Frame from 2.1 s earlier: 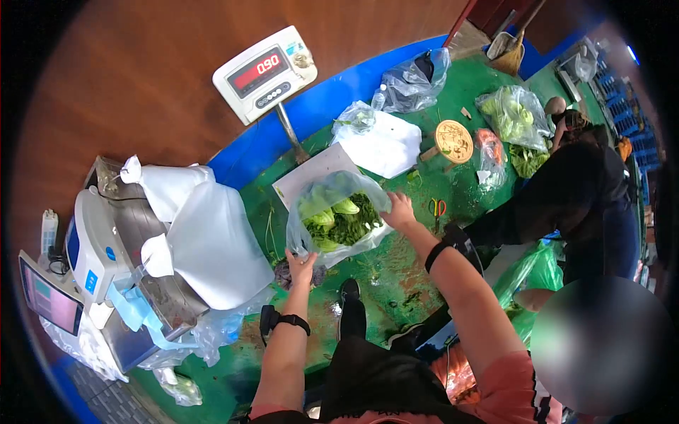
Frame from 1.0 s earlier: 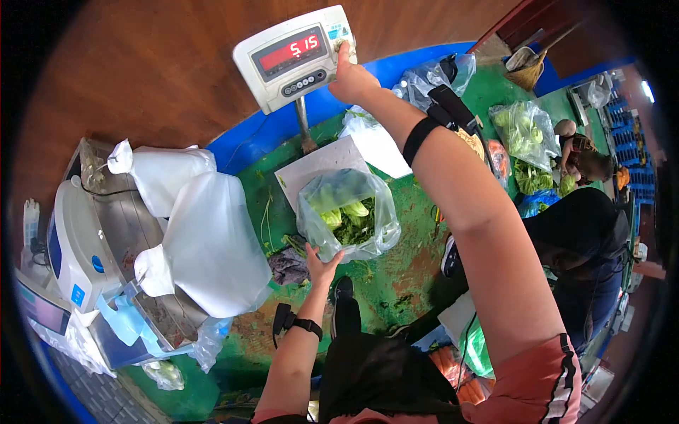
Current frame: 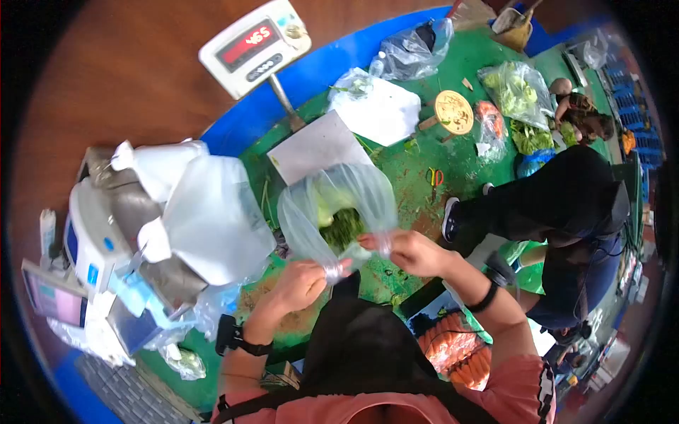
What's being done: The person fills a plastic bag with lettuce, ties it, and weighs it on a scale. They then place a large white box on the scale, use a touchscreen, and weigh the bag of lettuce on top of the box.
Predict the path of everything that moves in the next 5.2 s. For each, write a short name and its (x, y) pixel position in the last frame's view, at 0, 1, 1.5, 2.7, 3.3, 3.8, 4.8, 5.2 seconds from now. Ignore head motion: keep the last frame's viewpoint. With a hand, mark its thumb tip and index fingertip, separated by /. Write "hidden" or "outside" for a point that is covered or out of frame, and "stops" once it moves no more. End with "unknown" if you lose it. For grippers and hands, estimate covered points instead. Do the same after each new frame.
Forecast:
clear bag of lettuce, knotted type: (336, 212) (372, 357) (342, 364) (321, 354) (352, 405) outside (408, 402) (408, 402)
clear plastic bag for leafy lettuce: hidden hidden hidden hidden hidden hidden (503, 387) (482, 369)
left hand: (327, 270)/(343, 258) outside outside (117, 301)/(118, 289) outside outside (436, 398)/(443, 391) (440, 366)/(443, 355)
right hand: (391, 253)/(370, 245) outside outside outside outside outside outside (480, 370)/(489, 373)

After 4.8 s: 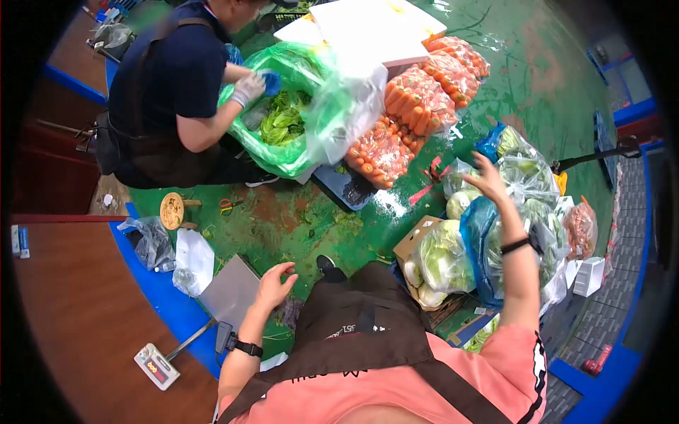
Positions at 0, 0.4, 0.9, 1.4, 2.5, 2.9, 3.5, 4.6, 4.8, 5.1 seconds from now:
clear plastic bag for leafy lettuce: (345, 111) (360, 127) (343, 99) (334, 96) (278, 134) (307, 126) (316, 123) (323, 122) (340, 114) (335, 130)
left hand: (297, 277)/(293, 265) (287, 255)/(282, 248) (347, 163)/(314, 168) (280, 151)/(283, 152) (224, 172)/(230, 168) (257, 158)/(265, 154) (270, 152)/(277, 153) (266, 152)/(277, 153) (270, 160)/(278, 160) (278, 156)/(288, 155)
right hand: (465, 180)/(477, 158) (378, 118)/(382, 100) (360, 96)/(364, 94) (365, 60)/(375, 33) (345, 143)/(339, 147) (364, 144)/(361, 146) (376, 141)/(376, 144) (381, 139)/(380, 144) (385, 142)/(383, 144) (388, 152)/(384, 154)

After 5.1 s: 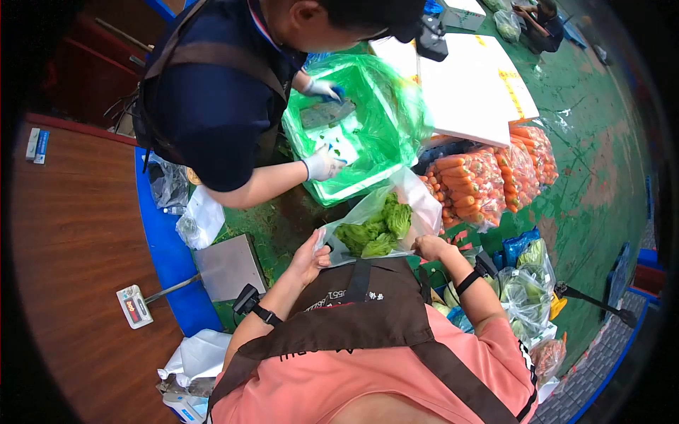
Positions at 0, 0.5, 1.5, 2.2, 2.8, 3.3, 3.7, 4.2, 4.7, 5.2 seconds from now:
clear plastic bag for leafy lettuce: (382, 223) (399, 223) (390, 225) (375, 234) (385, 243) (358, 284) (335, 311) (329, 308) (339, 300) (346, 298)
left hand: (317, 229)/(328, 232) (352, 237)/(357, 234) (346, 254)/(346, 244) (342, 255)/(344, 258) (338, 279)/(342, 279) (316, 343)/(320, 327) (293, 372)/(298, 349) (291, 371)/(298, 352) (297, 369)/(303, 350) (306, 364)/(310, 347)
right hand: (419, 252)/(415, 250) (432, 259)/(429, 257) (432, 249)/(428, 246) unknown

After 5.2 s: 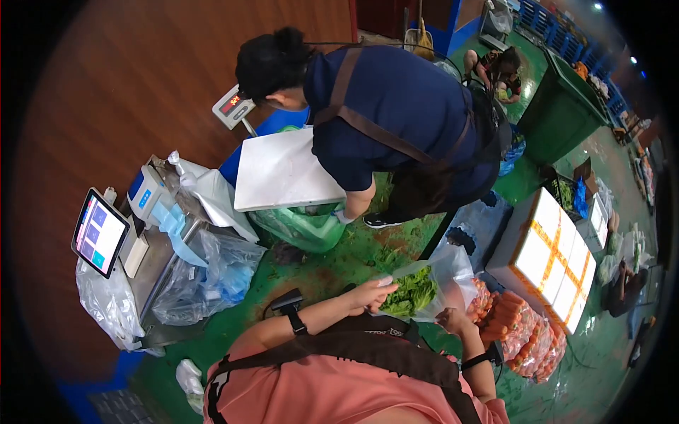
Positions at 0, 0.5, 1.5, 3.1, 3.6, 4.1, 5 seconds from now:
clear plastic bag for leafy lettuce: (422, 288) (417, 291) (484, 309) (470, 304) stops
white foam box with yellow tape: (539, 254) (539, 254) (539, 254) (539, 254) (539, 254) (539, 254) (537, 226)
left hand: (395, 286)/(395, 282) (404, 279)/(408, 274) (470, 307)/(474, 295) (374, 199)/(375, 196) (467, 171)/(467, 172) (531, 182)/(530, 178) (533, 187)/(526, 184)
right hand: (439, 322)/(437, 318) (429, 328)/(426, 324) (468, 330)/(467, 332) (420, 62)/(388, 65) (532, 105)/(519, 103) (524, 261)/(518, 267) (498, 239)/(491, 248)

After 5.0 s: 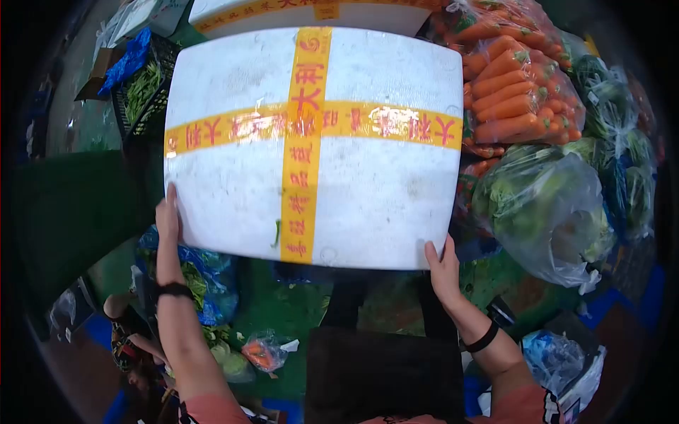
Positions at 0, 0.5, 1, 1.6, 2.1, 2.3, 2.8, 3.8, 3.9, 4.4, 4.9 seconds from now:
white foam box with yellow tape: (311, 146) (339, 249) (329, 240) (374, 261) (358, 289) (368, 324) (410, 395) (446, 411) stops
left hand: (169, 186)/(178, 199) (272, 350)/(286, 345) (273, 355)/(285, 339) (339, 328)/(346, 318) (357, 352)/(359, 342) (377, 375)/(378, 365) (458, 398)/(454, 391) (516, 422)/(514, 413) outside/(520, 417) (559, 389)/(554, 397) (567, 379)/(561, 378)
right hand: (428, 243)/(440, 231) (460, 198)/(469, 199) (419, 132)/(428, 137) (313, 163)/(346, 139) (310, 215)/(321, 192) (297, 285)/(308, 258) (334, 418)/(334, 403) (456, 422)/(452, 415) outside/(473, 420) (561, 408)/(554, 402) (556, 416)/(547, 415)

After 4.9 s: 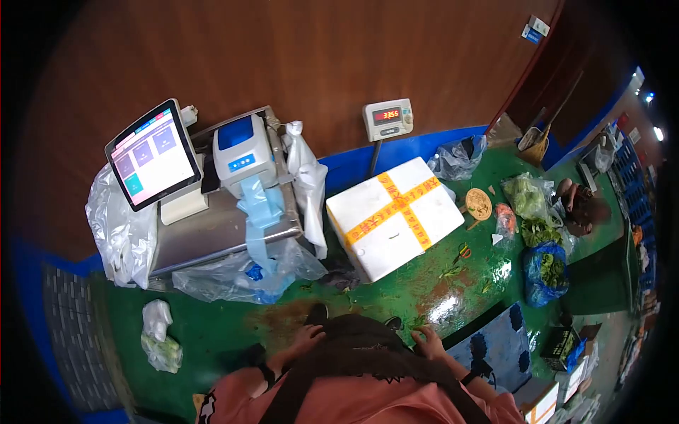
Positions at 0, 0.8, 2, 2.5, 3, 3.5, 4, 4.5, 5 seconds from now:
left hand: (320, 336)/(321, 328) (268, 337)/(266, 332) (150, 215)/(137, 199) (157, 206)/(143, 186) (199, 209)/(191, 182) (306, 299)/(309, 297) (382, 302)/(378, 308) (374, 343)/(367, 336) (359, 349)/(355, 344)
right hand: (412, 338)/(416, 329) (372, 346)/(381, 341) (307, 329)/(319, 324) (304, 338)/(316, 334) (317, 349)/(328, 348) (377, 340)/(384, 337) (451, 394)/(457, 398) (500, 392)/(499, 398) (474, 395)/(473, 394)

